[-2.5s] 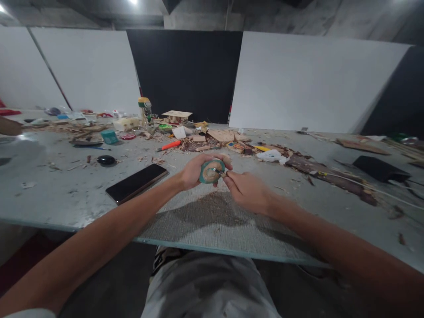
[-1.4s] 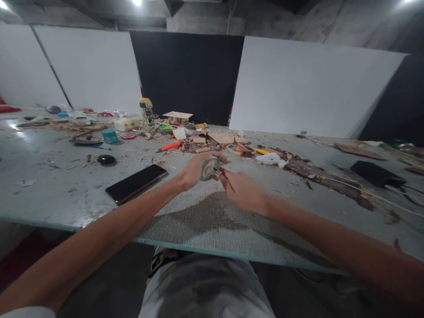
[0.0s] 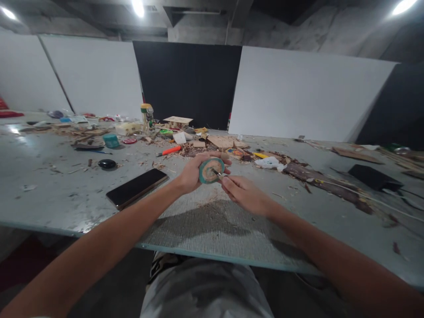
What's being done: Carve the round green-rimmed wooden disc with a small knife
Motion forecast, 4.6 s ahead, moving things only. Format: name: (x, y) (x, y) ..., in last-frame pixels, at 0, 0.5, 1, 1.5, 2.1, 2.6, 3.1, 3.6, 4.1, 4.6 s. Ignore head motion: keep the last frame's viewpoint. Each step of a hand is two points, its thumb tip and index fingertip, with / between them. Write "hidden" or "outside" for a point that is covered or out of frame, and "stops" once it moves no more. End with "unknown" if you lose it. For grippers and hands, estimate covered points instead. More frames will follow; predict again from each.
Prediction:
small wooden-handled carving knife: (222, 177) (222, 181) (223, 183) (222, 184) (220, 183) stops
left hand: (210, 156)/(226, 158) (214, 160)/(229, 159) (214, 159)/(227, 159) (213, 159)/(226, 158) (214, 164)/(227, 166) (210, 157)/(223, 156) (213, 166)/(228, 169) (217, 170)/(227, 170) (215, 166)/(227, 169) (212, 159)/(226, 160)
right hand: (220, 178)/(231, 195) (220, 177)/(225, 197) (220, 178)/(225, 196) (219, 177)/(224, 195) (219, 183)/(225, 197) (214, 181)/(216, 198) (219, 185)/(229, 202) (217, 187)/(221, 202) (217, 185)/(226, 202) (215, 185)/(218, 203)

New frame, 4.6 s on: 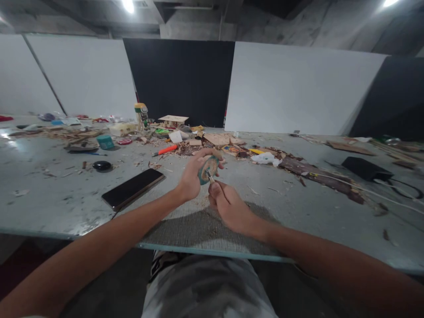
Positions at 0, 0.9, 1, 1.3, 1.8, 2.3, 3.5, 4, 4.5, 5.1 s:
small wooden-handled carving knife: (213, 181) (215, 179) (214, 179) (214, 179) (219, 185) (211, 174) (239, 150) (225, 166) (222, 171) (222, 172)
left hand: (206, 157)/(220, 157) (204, 155)/(219, 153) (204, 156)/(219, 153) (204, 156)/(219, 154) (211, 165)/(223, 167) (202, 150)/(214, 148) (205, 155)/(223, 162) (205, 151)/(220, 156) stops
right hand: (209, 182)/(214, 200) (213, 182)/(217, 200) (213, 181)/(217, 200) (212, 181)/(218, 200) (214, 185)/(224, 200) (208, 176)/(207, 186) (237, 153)/(242, 164) (225, 171)/(225, 178) (224, 175)/(224, 185) (224, 176)/(225, 188)

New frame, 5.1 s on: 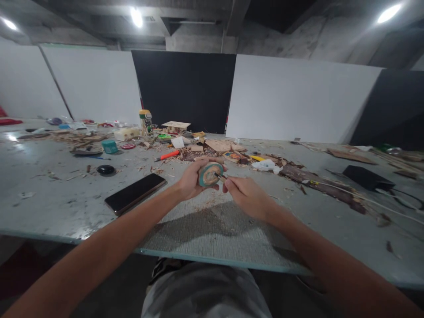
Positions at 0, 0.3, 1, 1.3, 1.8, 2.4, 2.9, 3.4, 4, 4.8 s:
left hand: (208, 160)/(220, 163) (212, 166)/(223, 168) (213, 167)/(224, 174) (210, 164)/(225, 166) (207, 162)/(223, 162) (207, 167)/(219, 166) (204, 158)/(219, 158) (214, 172)/(220, 158) (212, 178)/(219, 160) (207, 187)/(221, 168)
right hand: (225, 182)/(226, 194) (223, 184)/(224, 195) (220, 185)/(228, 200) (220, 178)/(225, 195) (219, 182)/(224, 197) (216, 183)/(221, 196) (223, 175)/(232, 189) (219, 181)/(222, 194) (219, 179)/(219, 194) (216, 181)/(224, 197)

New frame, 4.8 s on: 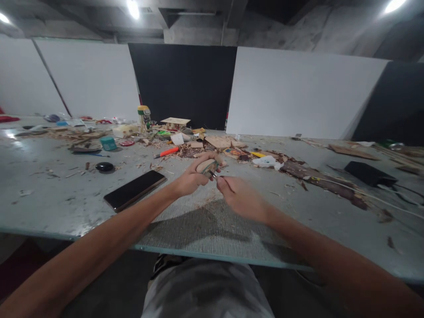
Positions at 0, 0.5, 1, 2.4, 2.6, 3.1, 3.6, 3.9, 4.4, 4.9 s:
small wooden-handled carving knife: (217, 178) (218, 177) (220, 181) (218, 185) (218, 185) (225, 169) (220, 176) (221, 176) (220, 178) (218, 183)
left hand: (207, 184)/(221, 165) (207, 183)/(221, 165) (209, 183)/(222, 161) (207, 188)/(222, 169) (206, 186)/(221, 168) (212, 170)/(217, 158) (204, 156)/(219, 161) (206, 157)/(220, 162) (213, 163)/(222, 167) (212, 168)/(220, 174)
right hand: (216, 177)/(225, 194) (216, 178)/(223, 194) (219, 175)/(225, 193) (216, 182)/(224, 198) (214, 180)/(222, 196) (223, 172)/(229, 187) (219, 181)/(222, 193) (220, 180)/(221, 192) (221, 183)/(226, 194) (217, 186)/(223, 195)

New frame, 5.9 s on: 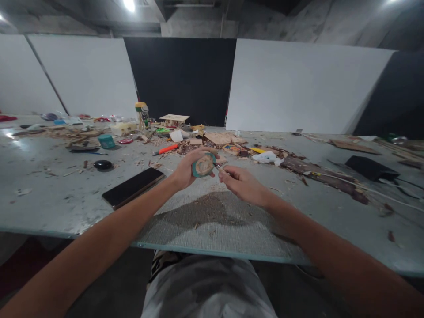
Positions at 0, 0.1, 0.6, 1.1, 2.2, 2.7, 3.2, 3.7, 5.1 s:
small wooden-handled carving knife: (221, 169) (220, 170) (216, 175) (215, 175) (215, 175) (213, 177) (216, 174) (214, 174) (214, 180)
left hand: (204, 153)/(216, 153) (204, 153)/(217, 154) (205, 157)/(219, 158) (208, 160)/(221, 163) (207, 158)/(221, 161) (210, 161)/(221, 166) (210, 158)/(220, 161) (202, 153)/(217, 156) (212, 162)/(225, 170)
right hand: (218, 173)/(224, 183) (216, 174)/(220, 185) (213, 174)/(222, 193) (212, 179)/(222, 191) (213, 174)/(226, 194) (211, 176)/(221, 193) (215, 177)/(218, 188) (214, 174)/(225, 190) (212, 177)/(220, 195)

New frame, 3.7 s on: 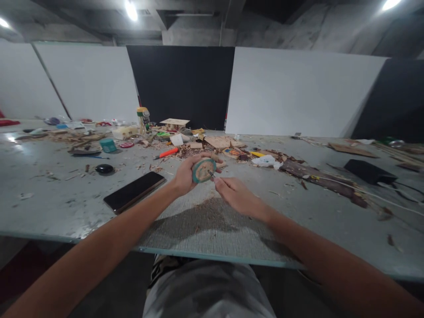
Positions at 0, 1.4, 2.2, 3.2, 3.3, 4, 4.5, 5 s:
left hand: (202, 157)/(217, 160) (212, 166)/(224, 174) (204, 162)/(214, 164) (206, 180)/(218, 164) (206, 181)/(218, 164) (206, 182)/(218, 165) (203, 164)/(217, 164) (203, 162)/(218, 164)
right hand: (214, 178)/(225, 194) (212, 181)/(220, 199) (213, 183)/(217, 191) (218, 179)/(217, 190) (218, 179)/(216, 190) (219, 180)/(217, 190) (219, 174)/(215, 187) (216, 183)/(213, 195)

